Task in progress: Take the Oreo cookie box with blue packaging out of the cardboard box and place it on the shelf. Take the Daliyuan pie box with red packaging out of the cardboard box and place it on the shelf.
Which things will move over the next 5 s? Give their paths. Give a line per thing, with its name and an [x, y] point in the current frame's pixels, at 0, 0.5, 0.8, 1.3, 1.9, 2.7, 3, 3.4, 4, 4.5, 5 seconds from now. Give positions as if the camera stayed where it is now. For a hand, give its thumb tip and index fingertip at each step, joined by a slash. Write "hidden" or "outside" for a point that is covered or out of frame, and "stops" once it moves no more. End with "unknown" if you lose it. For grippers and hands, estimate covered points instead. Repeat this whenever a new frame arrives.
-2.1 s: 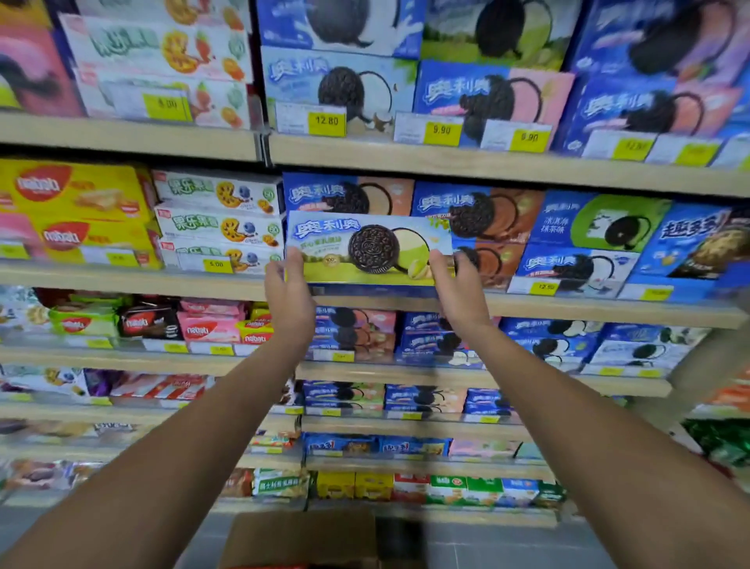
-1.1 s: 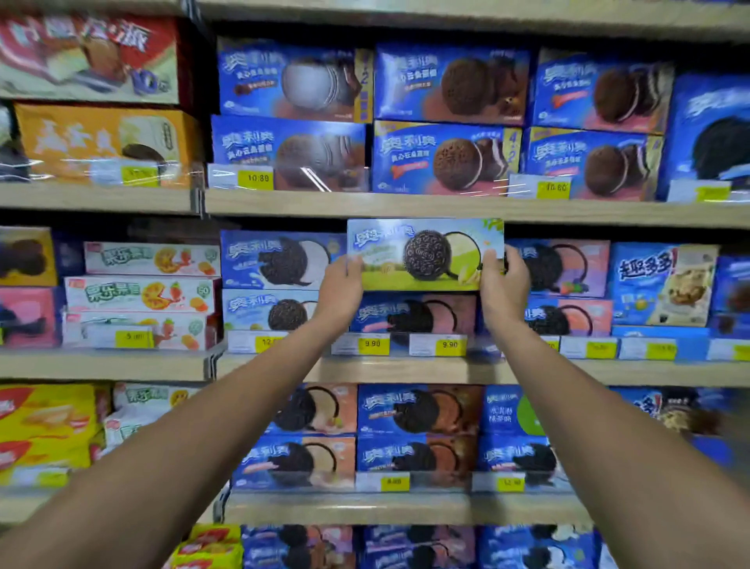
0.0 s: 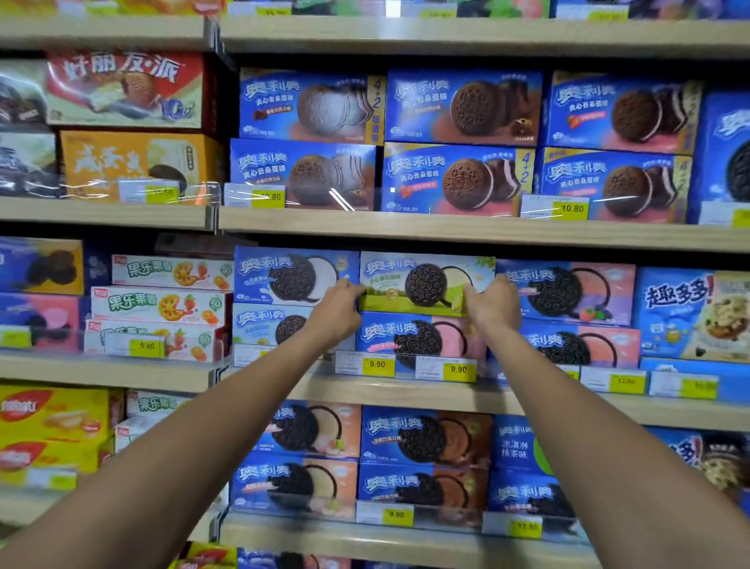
left hand: [348, 310]/[363, 288] [350, 308]/[354, 297] [310, 333]/[313, 324] [181, 557]/[189, 556] outside outside outside unknown
right hand: [472, 288]/[494, 285] [479, 303]/[486, 294] [414, 339]/[410, 326] [241, 555]/outside outside outside outside outside outside outside outside

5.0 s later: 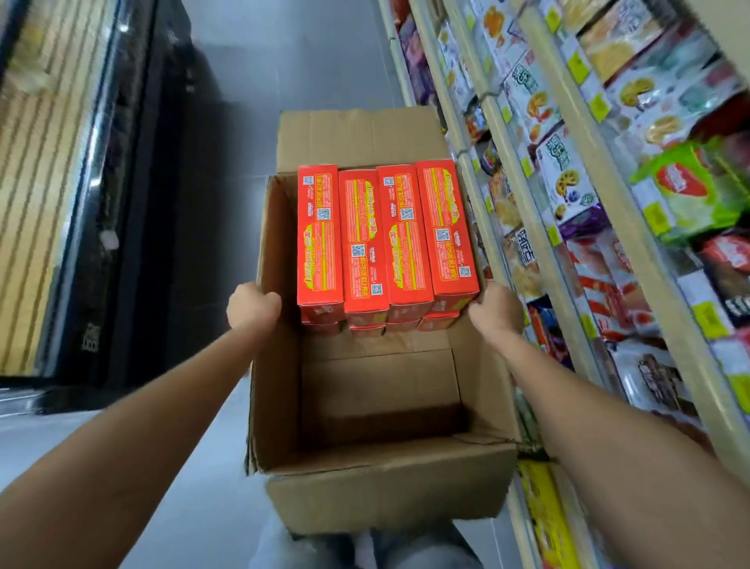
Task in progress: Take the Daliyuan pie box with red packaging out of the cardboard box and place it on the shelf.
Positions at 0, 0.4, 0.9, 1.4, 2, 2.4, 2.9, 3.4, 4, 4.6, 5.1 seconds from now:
open cardboard box: [381, 323] [356, 153] [329, 5] outside outside outside [342, 19] [349, 35] [353, 34] [353, 28] [353, 28]
red and pink Daliyuan pie box: [320, 238] [309, 72] outside outside outside outside outside [329, 14] [333, 14] [334, 3] [333, 8]
red and green Daliyuan pie box: [364, 243] [348, 81] outside outside outside outside [335, 0] [343, 17] [347, 19] [350, 7] [350, 7]
red and pink Daliyuan pie box: [405, 236] [384, 75] outside outside outside outside outside [356, 10] [360, 11] [364, 17] [364, 17]
left hand: [266, 299]/[268, 300] [262, 140]/[265, 145] [248, 0]/[249, 10] outside outside outside [304, 21]/[303, 26] [315, 32]/[313, 36] [319, 34]/[318, 35] [325, 9]/[320, 11] [330, 15]/[344, 13]
right hand: [480, 304]/[480, 304] [448, 154]/[447, 155] [410, 17]/[412, 20] outside outside outside [376, 19]/[375, 20] [381, 36]/[381, 36] [383, 30]/[385, 31] [365, 5]/[367, 9] [342, 13]/[345, 17]

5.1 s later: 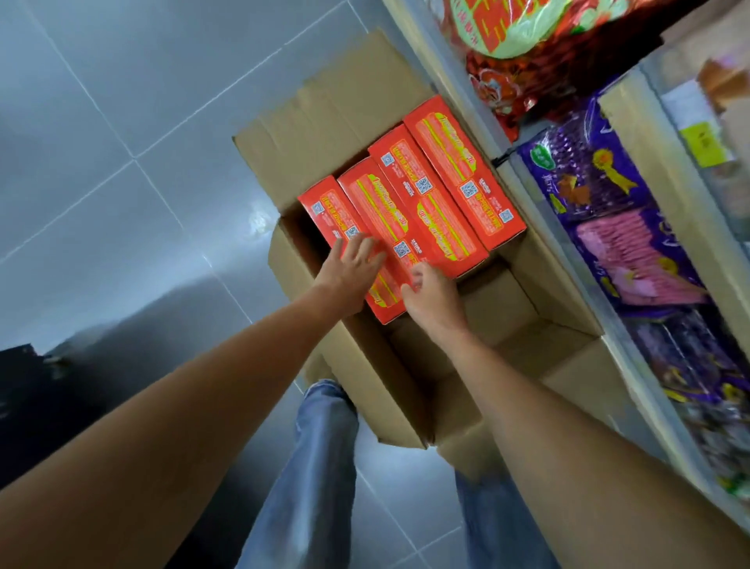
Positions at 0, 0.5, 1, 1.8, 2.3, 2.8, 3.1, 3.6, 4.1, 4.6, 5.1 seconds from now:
red and pink Daliyuan pie box: [352, 249] [352, 252] [382, 291] hidden hidden hidden hidden hidden hidden hidden hidden
left hand: [361, 285]/[389, 243] [356, 278]/[384, 246] [415, 311]/[446, 248] unknown
right hand: [404, 283]/[407, 270] [371, 300]/[398, 278] [435, 328]/[470, 274] unknown

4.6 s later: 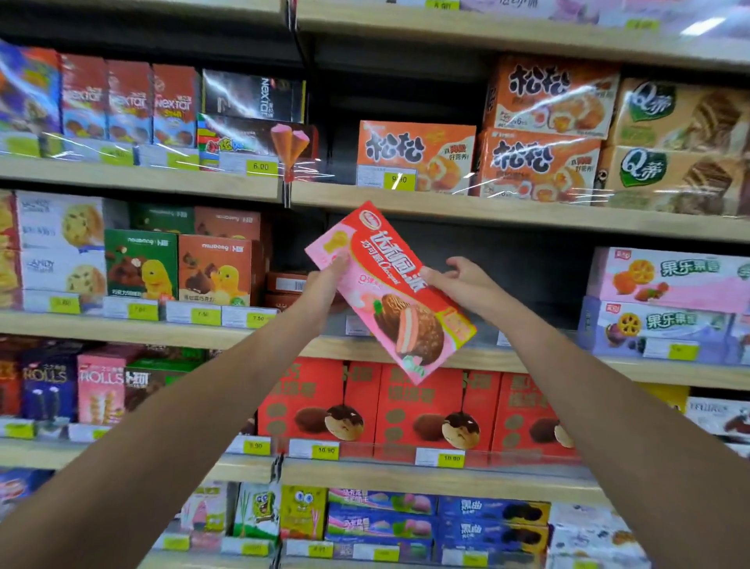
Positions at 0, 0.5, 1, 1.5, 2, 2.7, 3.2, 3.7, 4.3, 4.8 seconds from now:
red and pink Daliyuan pie box: [391, 291] [397, 261] [399, 277] [396, 296] [387, 291] stops
left hand: [349, 254]/[360, 263] [353, 267]/[361, 272] [350, 291]/[341, 280] [358, 290]/[351, 288] [348, 289]/[349, 279] [347, 294]/[344, 272] [366, 355]/[378, 346] outside outside outside
right hand: [418, 268]/[446, 260] [437, 268]/[465, 269] [439, 280]/[460, 275] [434, 300]/[442, 304] [423, 296]/[438, 288] [416, 292]/[410, 289] [415, 345]/[407, 340] outside outside outside

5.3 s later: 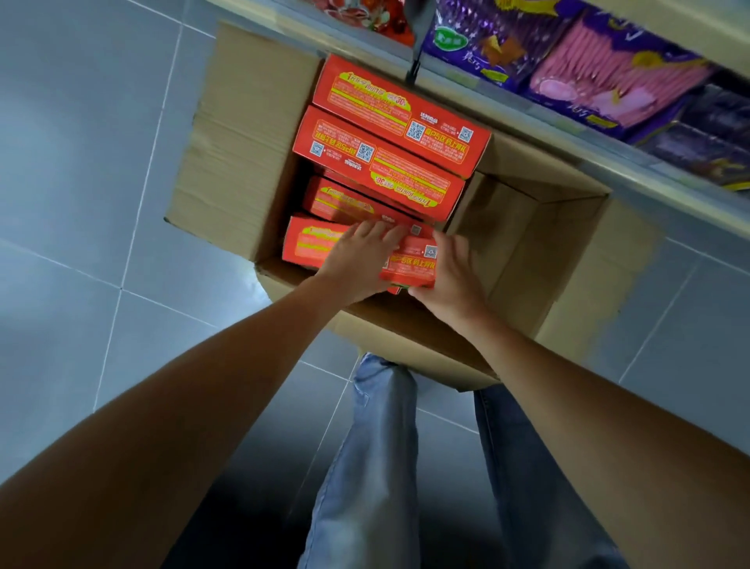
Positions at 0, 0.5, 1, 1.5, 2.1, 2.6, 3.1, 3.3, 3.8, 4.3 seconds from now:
red and green Daliyuan pie box: [361, 252] [445, 275] hidden hidden hidden hidden hidden hidden hidden hidden
left hand: [393, 278]/[402, 224] [506, 230]/[493, 169] unknown
right hand: [407, 289]/[432, 232] [550, 242]/[568, 183] unknown

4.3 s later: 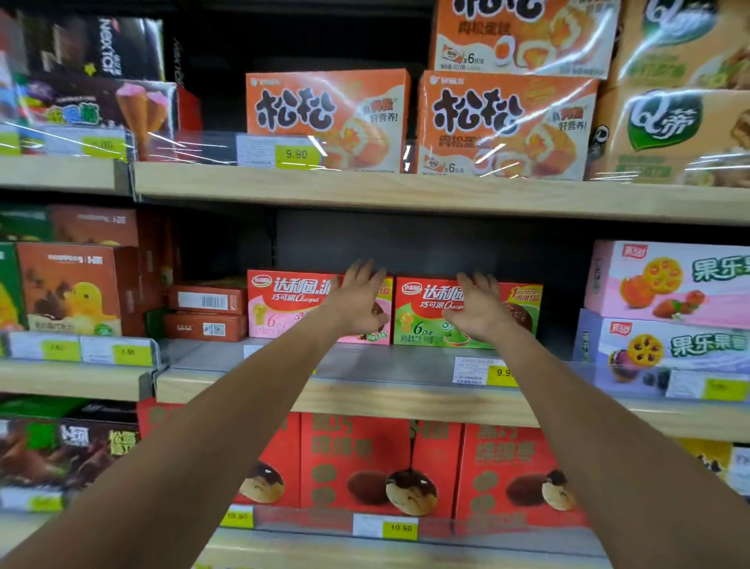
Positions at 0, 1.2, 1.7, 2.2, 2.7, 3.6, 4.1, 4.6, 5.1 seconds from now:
red and pink Daliyuan pie box: outside outside outside outside outside outside outside [229, 470] [219, 305]
left hand: [389, 313]/[384, 265] outside outside outside outside outside outside [264, 420]/[281, 374] [239, 358]/[216, 258]
right hand: [441, 308]/[461, 271] outside outside outside outside outside outside [282, 421]/[303, 366] [325, 228]/[366, 238]

